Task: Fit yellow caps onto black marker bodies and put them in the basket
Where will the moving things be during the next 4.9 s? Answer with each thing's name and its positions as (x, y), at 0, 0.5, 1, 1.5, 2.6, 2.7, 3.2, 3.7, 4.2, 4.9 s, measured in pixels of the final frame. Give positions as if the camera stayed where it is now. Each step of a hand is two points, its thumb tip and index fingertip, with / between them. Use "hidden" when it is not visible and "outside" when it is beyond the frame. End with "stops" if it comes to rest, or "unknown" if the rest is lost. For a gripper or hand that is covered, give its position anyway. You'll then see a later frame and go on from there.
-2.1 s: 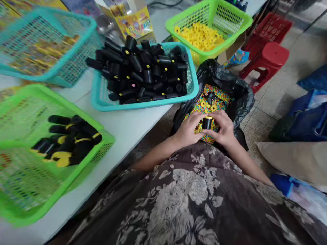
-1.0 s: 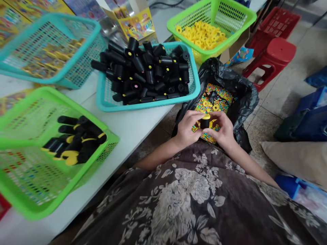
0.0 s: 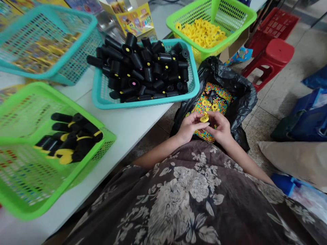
black marker body with yellow cap: (204, 120) (204, 123) (198, 125) (197, 125) hidden hidden hidden hidden hidden hidden
black marker body: hidden hidden hidden hidden (181, 78) (187, 86) (193, 109) (197, 124) (206, 132) (198, 123)
left hand: (210, 124)/(203, 121) (209, 127)/(202, 124) (204, 128)/(197, 126) (203, 128)/(200, 126) (116, 132)/(114, 135) (154, 133)/(152, 134) (190, 129)/(193, 132) (198, 131)/(199, 123) (190, 125)/(193, 124) (197, 128)/(198, 123)
right hand: (201, 125)/(202, 115) (201, 129)/(201, 122) (195, 131)/(197, 125) (199, 125)/(199, 121) (172, 89)/(176, 83) (181, 96)/(183, 87) (201, 132)/(201, 129) (196, 127)/(198, 124) (205, 135)/(203, 132) (198, 127)/(199, 122)

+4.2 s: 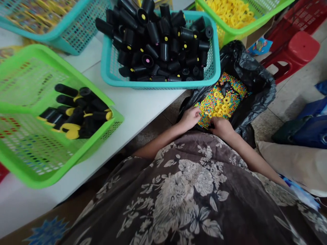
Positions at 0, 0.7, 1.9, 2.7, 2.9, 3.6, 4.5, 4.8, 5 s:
black marker body: (212, 125) (207, 115) (205, 114) (209, 117) (211, 116) (213, 111) hidden hidden hidden
left hand: (198, 116)/(201, 115) (205, 120)/(207, 115) (207, 119)/(206, 115) (215, 108)/(209, 113) (216, 106)/(209, 112) (217, 100)/(211, 109) (207, 95)/(210, 111) (206, 95)/(205, 114) (206, 97)/(204, 113)
right hand: (211, 128)/(209, 124) (207, 119)/(208, 114) (213, 108)/(212, 110) (210, 105)/(213, 112) (214, 103)/(214, 112) (217, 103)/(218, 108) (209, 109)/(211, 107) (205, 115)/(203, 109) (205, 115)/(203, 109)

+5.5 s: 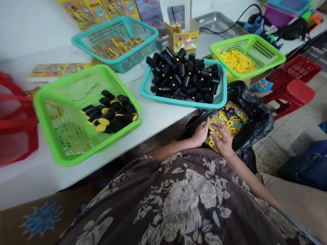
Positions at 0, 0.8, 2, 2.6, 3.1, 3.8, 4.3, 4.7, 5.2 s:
handful of black marker bodies: hidden hidden (192, 85) (194, 85) (197, 86) (227, 80) (229, 131) (229, 138) (227, 126)
right hand: (210, 132)/(210, 129) (207, 133)/(206, 129) (195, 80)/(200, 78) (196, 74)/(200, 78) (197, 77)/(199, 84) (234, 62)/(223, 72) (231, 125)/(229, 126) (227, 130)/(225, 128) (236, 129)/(237, 125)

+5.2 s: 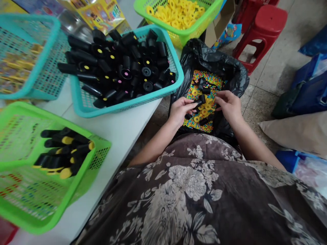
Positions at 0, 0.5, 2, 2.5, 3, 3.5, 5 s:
handful of black marker bodies: (200, 102) (184, 105) stops
black marker body: hidden hidden (194, 118) (193, 115) (183, 115) (187, 117) (190, 112)
yellow cap: hidden hidden hidden hidden hidden (195, 117) (194, 108)
left hand: (197, 105)/(193, 104) (195, 124)/(194, 124) (186, 124)/(191, 119) (194, 119)/(192, 114) (191, 118)/(188, 112) (198, 121)/(190, 117) (202, 113)/(196, 113)
right hand: (212, 99)/(212, 94) (208, 128)/(206, 127) (200, 126)/(198, 124) (189, 120)/(193, 115) (202, 116)/(201, 116) (191, 113)/(193, 110) (192, 102)/(198, 110)

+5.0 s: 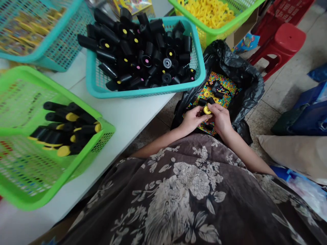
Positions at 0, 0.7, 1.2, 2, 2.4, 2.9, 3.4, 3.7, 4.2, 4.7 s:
black marker body: (202, 113) (202, 116) (202, 117) (200, 115) (203, 118) (117, 117) (89, 122) (74, 125) stops
yellow cap: (207, 110) (206, 113) (205, 111) (202, 111) (204, 115) (125, 112) (70, 119) (79, 121) stops
black marker body: hidden hidden hidden hidden hidden (212, 100) (199, 119) (199, 118) (200, 116) (196, 118)
left hand: (214, 116)/(207, 115) (213, 120)/(204, 118) (208, 110)/(202, 115) (203, 107)/(197, 113) (207, 112)/(200, 117) (127, 110)/(115, 108) (78, 125)/(66, 123) (164, 121)/(162, 123) (196, 123)/(197, 116) (200, 122)/(198, 117)
right hand: (207, 103)/(209, 112) (204, 106)/(209, 116) (203, 106)/(205, 112) (206, 112)/(204, 111) (201, 114)/(205, 113) (209, 105)/(211, 98) (197, 124)/(197, 117) (204, 123)/(203, 121) (198, 120)/(199, 114) (216, 114)/(214, 111)

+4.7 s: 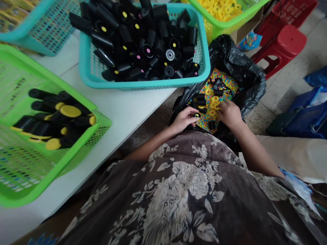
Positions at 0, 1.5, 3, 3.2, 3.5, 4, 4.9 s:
black marker body: (196, 115) (199, 113) (204, 119) (203, 120) (174, 114) hidden hidden
yellow cap: (218, 109) (205, 114) (206, 114) (204, 115) (179, 111) hidden hidden
black marker body: hidden hidden hidden hidden hidden (202, 102) (218, 101)
left hand: (200, 119)/(198, 115) (210, 120)/(200, 115) (211, 111)/(203, 115) (209, 112)/(201, 117) (182, 108)/(176, 111) (41, 128)/(6, 113) (204, 114)/(205, 108)
right hand: (216, 112)/(214, 109) (203, 110)/(206, 113) (204, 112)/(207, 109) (202, 114)/(206, 111) (203, 105)/(204, 109) (200, 109)/(200, 106) (214, 105)/(216, 101)

